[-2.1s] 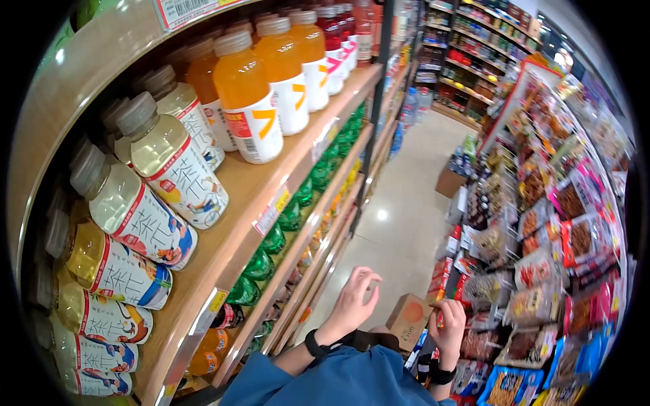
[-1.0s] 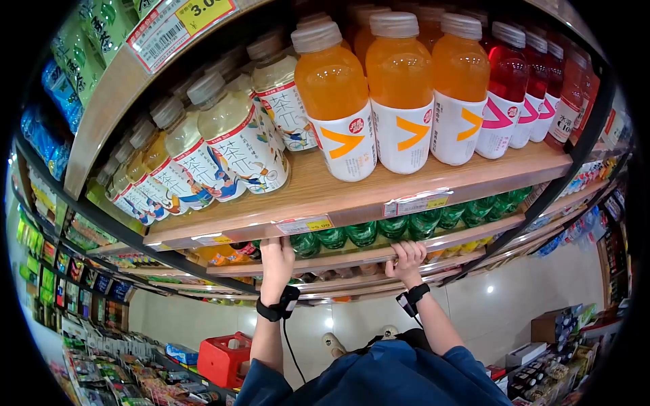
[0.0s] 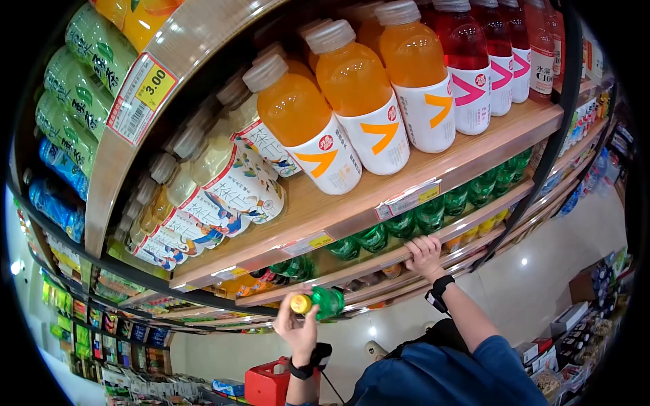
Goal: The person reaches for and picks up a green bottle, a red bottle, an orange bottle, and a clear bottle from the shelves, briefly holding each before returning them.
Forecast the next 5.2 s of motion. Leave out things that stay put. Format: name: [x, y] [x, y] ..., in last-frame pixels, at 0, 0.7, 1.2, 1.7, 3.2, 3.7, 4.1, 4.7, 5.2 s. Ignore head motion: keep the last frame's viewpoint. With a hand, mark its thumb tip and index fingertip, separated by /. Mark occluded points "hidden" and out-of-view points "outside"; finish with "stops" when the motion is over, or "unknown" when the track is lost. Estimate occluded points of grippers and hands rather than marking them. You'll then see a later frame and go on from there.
green soda bottle with yellow cap: [323, 301] [320, 286] [319, 263] [320, 261] stops
green soda bottle with yellow cap: [343, 248] [343, 248] [343, 248] [343, 248] [374, 321] [350, 278] [342, 255] [346, 251] [346, 250]
left hand: [315, 305]/[301, 292] [311, 292]/[297, 278] [304, 260]/[289, 250] [305, 249]/[285, 239] [375, 318]/[363, 304] [337, 281]/[324, 265] [338, 259]/[319, 245] [332, 240]/[319, 232] [373, 232]/[352, 217]

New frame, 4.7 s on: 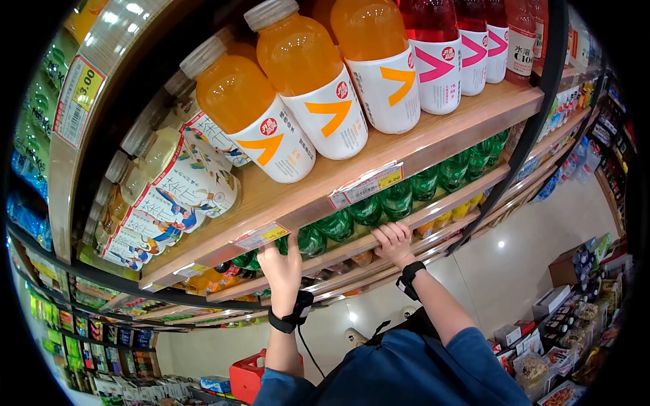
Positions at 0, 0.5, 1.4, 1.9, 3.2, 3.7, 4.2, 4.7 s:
green soda bottle with yellow cap: [336, 225] [333, 227] [334, 265] [354, 310] [337, 228] stops
green soda bottle with yellow cap: [366, 210] [366, 210] [366, 210] [366, 210] [366, 210] [369, 210] [367, 220] [371, 263]
left hand: [293, 230]/[279, 222] [334, 220]/[311, 206] [332, 264]/[316, 253] [356, 303]/[347, 292] [326, 214]/[318, 202] [367, 196]/[334, 178] [372, 224]/[365, 223] [366, 263]/[357, 260]
right hand: [379, 239]/[370, 230] [378, 240]/[370, 229] [378, 240]/[371, 229] [379, 240]/[370, 230] [374, 242]/[367, 231] [375, 243]/[367, 230] [376, 243]/[369, 232] [417, 238]/[411, 223]

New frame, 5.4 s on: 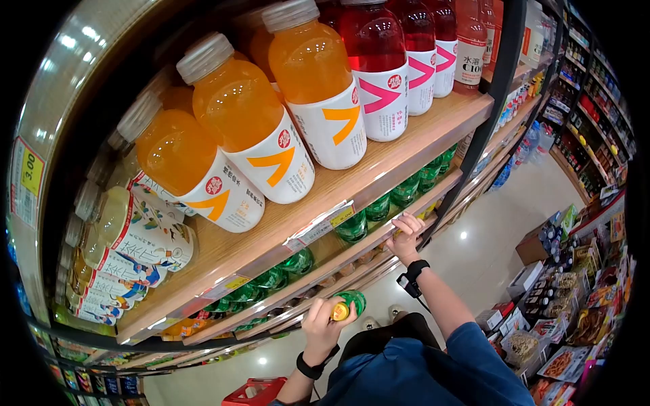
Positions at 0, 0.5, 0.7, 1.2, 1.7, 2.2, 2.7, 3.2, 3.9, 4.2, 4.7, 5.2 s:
green soda bottle with yellow cap: [349, 303] [328, 253] [328, 248] [302, 257] [326, 239] stops
green soda bottle with yellow cap: [351, 227] [351, 227] [351, 227] [351, 227] [351, 227] [371, 219] [407, 263] [412, 273] [375, 214] [367, 219] [355, 221] [355, 221]
green soda bottle with yellow cap: [377, 208] [377, 208] [377, 208] [377, 208] [377, 208] [377, 208] [377, 208] [377, 208] [377, 208] [377, 208] [377, 208] [391, 195]
left hand: [352, 305]/[341, 300] [329, 257]/[321, 257] [328, 249]/[322, 249] [309, 237]/[290, 228] [350, 211]/[324, 207] [360, 226]/[341, 224] [393, 266]/[380, 260] [406, 274]/[395, 267] [362, 214]/[351, 214] [351, 210]/[339, 211] [371, 208]/[357, 198] [393, 197]/[389, 184]
right hand: [388, 231]/[394, 222] [390, 234]/[390, 225] [391, 232]/[390, 227] [388, 234]/[387, 229] [389, 235]/[384, 229] [389, 237]/[384, 229] [392, 235]/[389, 226] [391, 234]/[388, 227] [387, 236]/[384, 231] [387, 237]/[384, 232] [390, 234]/[387, 228] [394, 234]/[390, 226]

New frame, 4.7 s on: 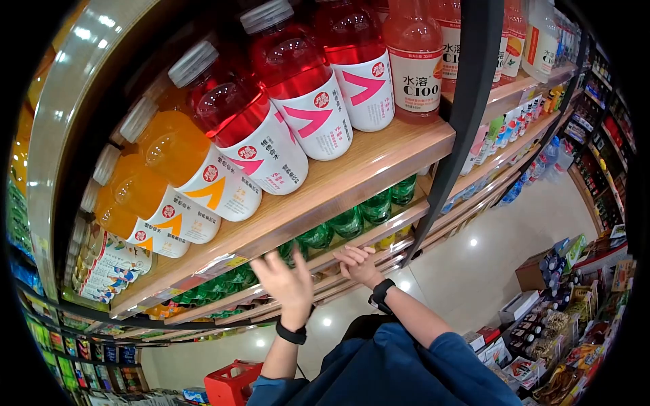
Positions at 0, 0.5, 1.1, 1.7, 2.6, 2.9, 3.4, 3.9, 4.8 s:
green soda bottle with yellow cap: [316, 236] [319, 233] [317, 250] [328, 295] [302, 247] [295, 249] stops
green soda bottle with yellow cap: [346, 222] [346, 222] [346, 222] [346, 222] [346, 222] [346, 222] [346, 222] [357, 226] [399, 274]
left hand: [291, 246]/[271, 239] [319, 236]/[317, 222] [331, 265]/[331, 258] [347, 308]/[347, 304] [317, 234]/[310, 218] [305, 239]/[303, 223] [353, 216]/[344, 198] [354, 239]/[361, 217] [379, 280]/[391, 263]

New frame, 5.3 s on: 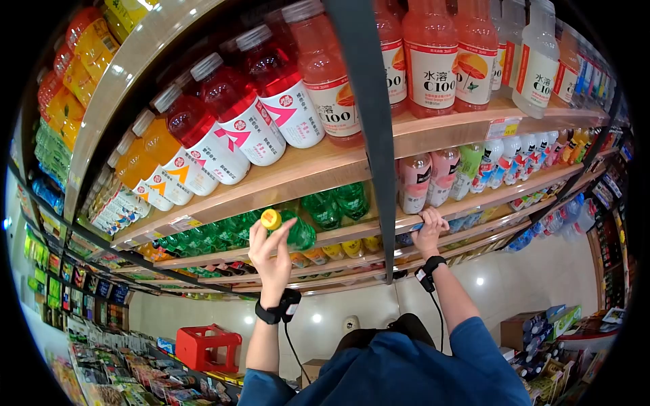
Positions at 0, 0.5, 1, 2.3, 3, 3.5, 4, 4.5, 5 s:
green soda bottle with yellow cap: [294, 231] [299, 218] [299, 217] hidden hidden hidden hidden hidden hidden
green soda bottle with yellow cap: [322, 209] [322, 209] [322, 209] [321, 230] [259, 217] [273, 230] [317, 224] [323, 217] [322, 211]
left hand: [285, 233]/[292, 220] [284, 214]/[290, 205] [284, 212]/[285, 202] [316, 234]/[324, 218] [223, 181]/[227, 152] [245, 194]/[254, 170] [317, 226]/[330, 211] [320, 222]/[335, 204] [321, 208]/[327, 196]

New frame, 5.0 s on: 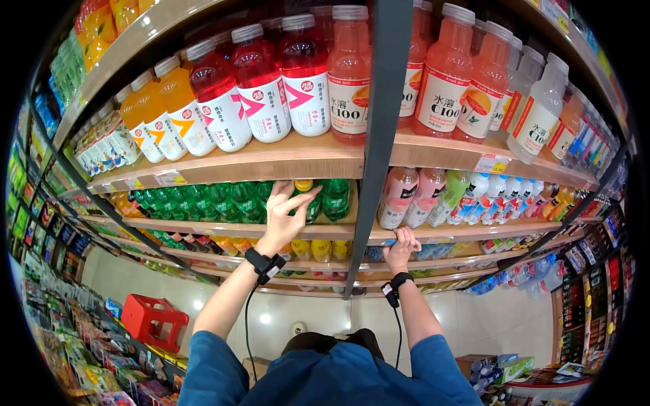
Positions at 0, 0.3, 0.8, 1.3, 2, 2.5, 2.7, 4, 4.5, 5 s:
green soda bottle with yellow cap: [336, 199] [336, 199] [336, 199] [336, 199] [339, 201] [334, 211] [325, 223] [326, 212] [343, 219] [338, 207]
left hand: [306, 197]/[316, 187] [304, 192]/[312, 180] [322, 205]/[320, 193] [335, 190]/[341, 178] [336, 189]/[338, 177] [336, 210]/[331, 186] [327, 206]/[319, 177] [328, 203]/[332, 169] [343, 224]/[352, 197] [338, 211]/[338, 185]

